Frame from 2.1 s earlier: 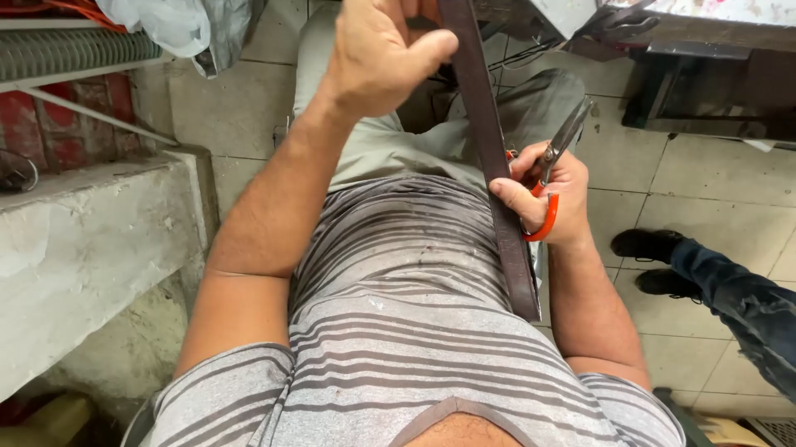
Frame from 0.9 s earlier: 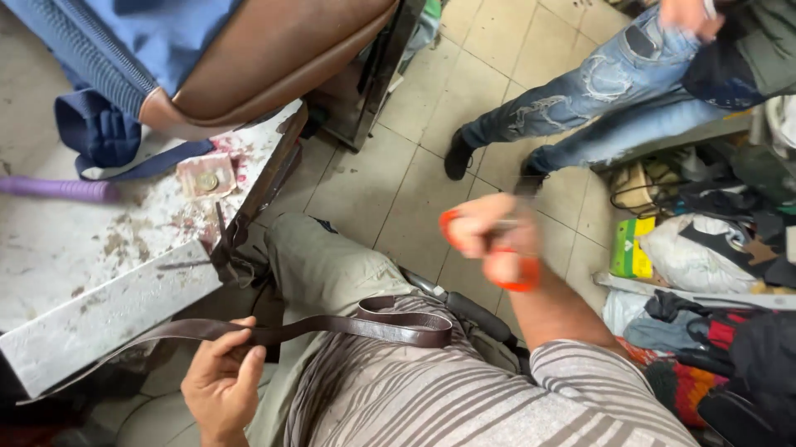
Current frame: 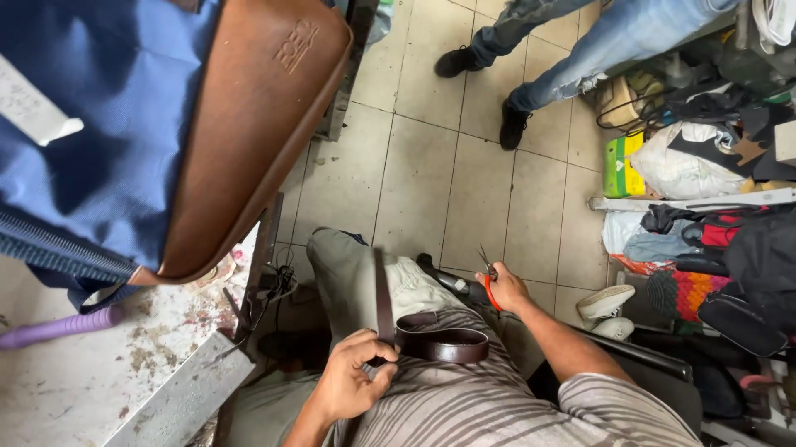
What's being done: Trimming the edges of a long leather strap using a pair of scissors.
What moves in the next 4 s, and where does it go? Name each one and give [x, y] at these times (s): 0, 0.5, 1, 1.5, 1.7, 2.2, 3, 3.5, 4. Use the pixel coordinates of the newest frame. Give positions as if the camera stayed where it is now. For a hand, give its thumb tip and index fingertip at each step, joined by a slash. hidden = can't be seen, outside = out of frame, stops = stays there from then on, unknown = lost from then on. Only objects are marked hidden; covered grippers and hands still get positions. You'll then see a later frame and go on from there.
dark brown leather strap: [429, 350] [491, 347] [511, 367] [513, 382] [516, 389] [522, 399] [492, 400] [476, 396] [461, 391]
orange-handled scissors: [489, 278] [555, 316] [534, 277] [563, 325] [534, 326] [747, 191] outside [545, 437] outside
left hand: [396, 364]/[395, 361] [432, 332]/[431, 332] [453, 360]/[448, 357] [458, 390]/[449, 385] [462, 397]/[458, 394] [469, 406]/[461, 394] [459, 408]/[454, 398] unknown
right hand: [475, 273]/[493, 280] [544, 308]/[557, 313] [518, 282]/[526, 269] [573, 339]/[540, 327] [531, 334]/[514, 324] [789, 179]/[730, 174] outside [565, 418]/[541, 411] outside

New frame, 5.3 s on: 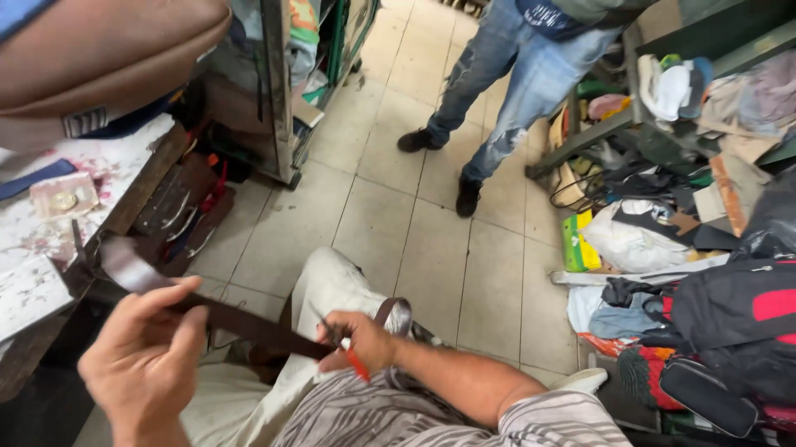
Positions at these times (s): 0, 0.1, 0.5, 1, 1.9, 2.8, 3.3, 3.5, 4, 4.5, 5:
dark brown leather strap: [280, 338] [278, 349] [295, 346] [298, 308] [308, 339] [316, 337] [318, 342] [326, 340] [298, 324] [310, 316] [304, 375]
orange-handled scissors: [342, 345] [333, 366] [343, 329] [325, 307] [344, 341] [335, 309] [335, 311] [333, 300] [326, 332] [337, 320] [466, 117]
left hand: [201, 302]/[188, 285] [199, 306]/[172, 279] [250, 328]/[234, 298] [257, 270]/[223, 231] [272, 264]/[254, 225] [296, 277]/[268, 241] [298, 279]/[270, 243] [297, 282]/[271, 246] [256, 280]/[234, 256] [270, 276]/[251, 249] [260, 292]/[250, 268]
right hand: [323, 369]/[321, 341] [308, 380]/[313, 355] [317, 335]/[324, 320] [291, 316]/[295, 310] [322, 353]/[332, 341] [310, 323]/[315, 309] [306, 319]/[315, 316] [311, 301]/[321, 309] [304, 350]/[311, 332] [314, 342]/[320, 325] [471, 89]/[441, 108]

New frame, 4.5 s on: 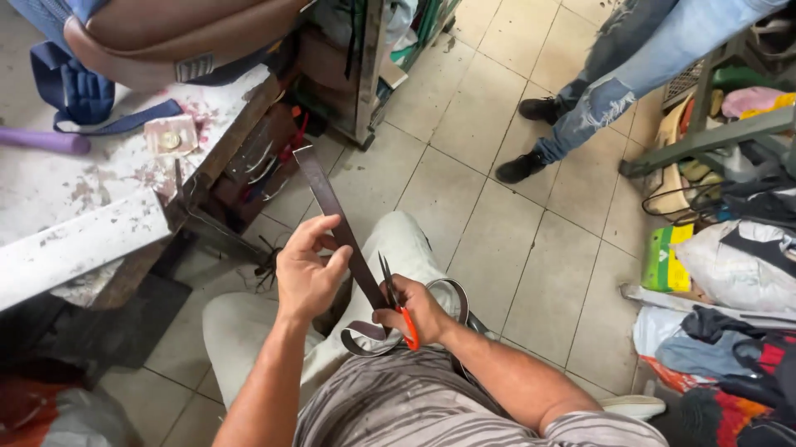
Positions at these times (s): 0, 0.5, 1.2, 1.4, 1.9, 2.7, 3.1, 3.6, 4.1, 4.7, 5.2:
dark brown leather strap: [374, 296] [361, 355] [361, 352] [362, 351] [354, 344] [358, 342] [360, 346] [365, 347] [365, 352] [357, 437] [330, 377]
orange-handled scissors: [398, 304] [609, 122] [466, 139] [473, 146] [559, 189] [653, 86] [416, 242] [543, 131] [412, 270] [422, 416] [448, 295]
left hand: [346, 248]/[334, 218] [334, 262]/[329, 236] [336, 272]/[336, 246] [327, 271]/[329, 242] [289, 292]/[297, 254] [314, 255]/[316, 213] [320, 286]/[318, 251] [330, 284]/[332, 247] [336, 309]/[348, 277] outside/[357, 436] [282, 363]/[293, 328]
right hand: [372, 320]/[380, 304] [627, 88]/[579, 106] [481, 144]/[472, 146] [468, 157]/[476, 139] [532, 225]/[517, 185] [630, 110]/[630, 73] [393, 242]/[402, 216] [536, 116]/[528, 118] [407, 290]/[407, 262] [457, 386]/[435, 383] unknown

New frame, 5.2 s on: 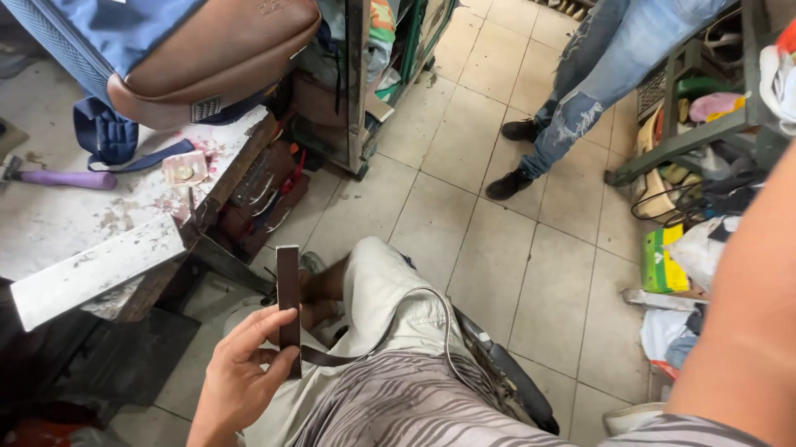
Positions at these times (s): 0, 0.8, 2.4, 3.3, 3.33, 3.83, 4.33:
dark brown leather strap: [336, 360] [329, 317] [364, 328] [346, 279] [345, 281] [348, 285] [356, 300]
orange-handled scissors: [430, 269] [448, 186] hidden [376, 274] [375, 278] [378, 259] [366, 280]
left hand: [291, 352]/[299, 318] [329, 321]/[337, 292] [347, 320]/[356, 292] [328, 259]/[312, 226] [327, 259]/[311, 227] [337, 256]/[317, 228] [341, 258]/[320, 232]

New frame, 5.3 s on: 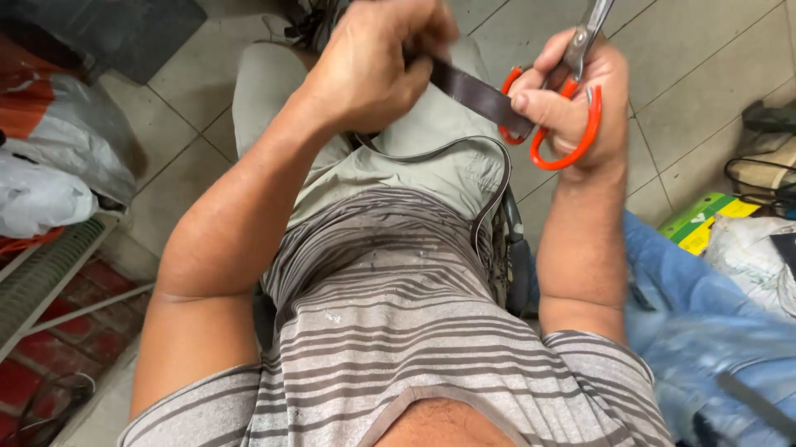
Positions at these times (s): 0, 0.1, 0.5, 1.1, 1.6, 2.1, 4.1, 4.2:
dark brown leather strap: [479, 97] [469, 85] [458, 123] [453, 75] [452, 87] [434, 87] [481, 103] [482, 102]
orange-handled scissors: [568, 77] [558, 94] [514, 135] [463, 150] [465, 154] [489, 143] [577, 253] [575, 251]
right hand: [517, 94]/[545, 68] [511, 105]/[538, 86] [472, 123]/[497, 120] [427, 162]/[435, 137] [435, 155]/[440, 153] [446, 142]/[469, 136] [561, 248]/[573, 239] [560, 249]/[572, 240]

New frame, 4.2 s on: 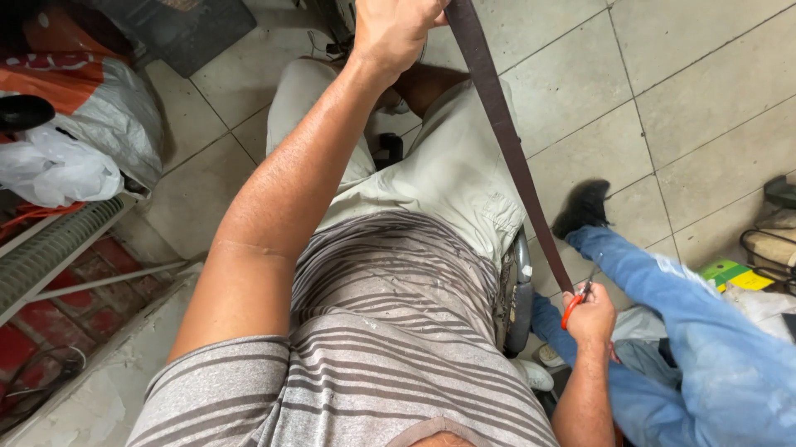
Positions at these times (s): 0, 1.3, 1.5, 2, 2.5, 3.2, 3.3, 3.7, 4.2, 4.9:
dark brown leather strap: [507, 143] [493, 102] [495, 98] [510, 121] [507, 132] [506, 101] [503, 98] [492, 131] [489, 139] [496, 106]
orange-handled scissors: [580, 299] [510, 179] [515, 174] [521, 153] [520, 171] [538, 153] [531, 154] [507, 169] [505, 170] [544, 150]
left hand: outside/[442, 3] [484, 54]/[496, 21] [490, 61]/[501, 19] [516, 99]/[528, 40] [509, 109]/[526, 52] [500, 115]/[518, 59] [497, 116]/[515, 59] [496, 113]/[509, 57] [494, 115]/[509, 62] [468, 59]/[486, 37]
right hand: [564, 295]/[577, 288] [483, 168]/[502, 174] [477, 171]/[503, 158] [489, 146]/[501, 143] [499, 165]/[494, 163] [504, 147]/[514, 148] [491, 155]/[508, 156] [472, 168]/[482, 159] [475, 168]/[481, 161] [502, 150]/[523, 140]

